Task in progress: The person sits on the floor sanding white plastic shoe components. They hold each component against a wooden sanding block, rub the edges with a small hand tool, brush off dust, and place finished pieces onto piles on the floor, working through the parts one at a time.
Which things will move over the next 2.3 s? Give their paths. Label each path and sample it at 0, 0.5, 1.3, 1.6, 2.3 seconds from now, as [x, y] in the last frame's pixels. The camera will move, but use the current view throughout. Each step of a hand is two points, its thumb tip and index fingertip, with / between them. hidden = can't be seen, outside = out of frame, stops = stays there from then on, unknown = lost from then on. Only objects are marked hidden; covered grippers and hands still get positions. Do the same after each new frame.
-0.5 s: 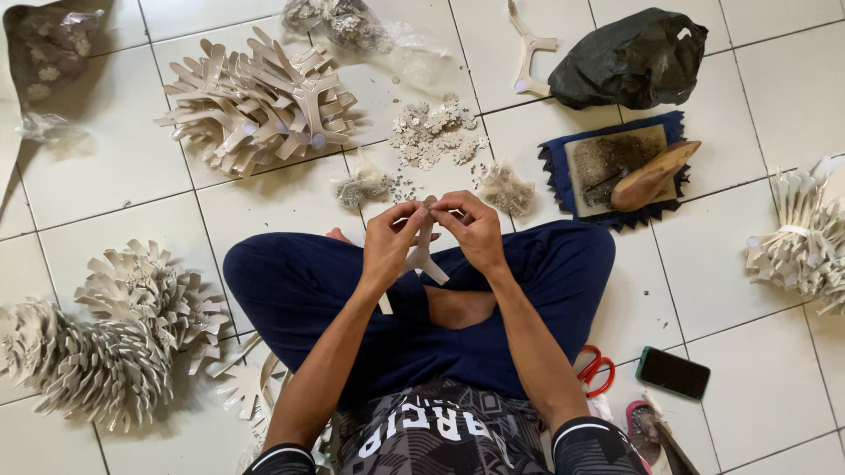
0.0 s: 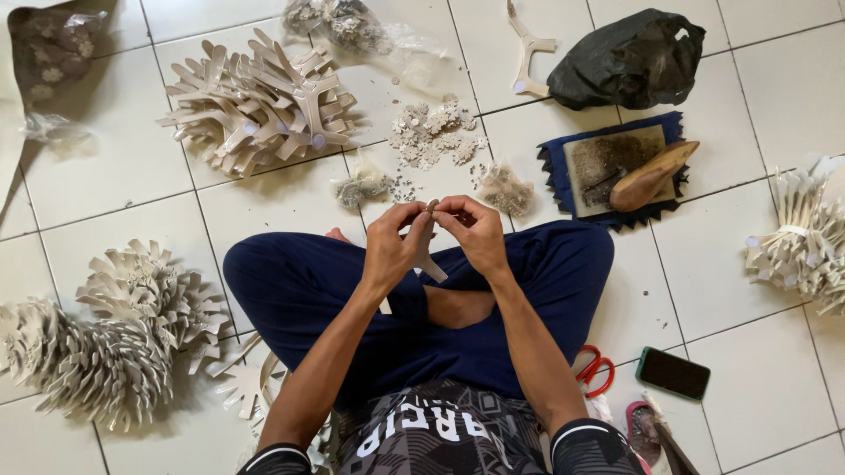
beige branched shoe strap piece: [424, 251] [430, 252] [449, 208] [488, 167] [547, 26]
left hand: [428, 215]/[427, 206] [439, 215]/[440, 208] [460, 180]/[456, 174] [486, 124]/[476, 116] [544, 46]/[551, 17]
right hand: [438, 216]/[438, 208] [447, 219]/[447, 214] [495, 182]/[492, 171] [478, 208]/[480, 192] [524, 73]/[539, 51]

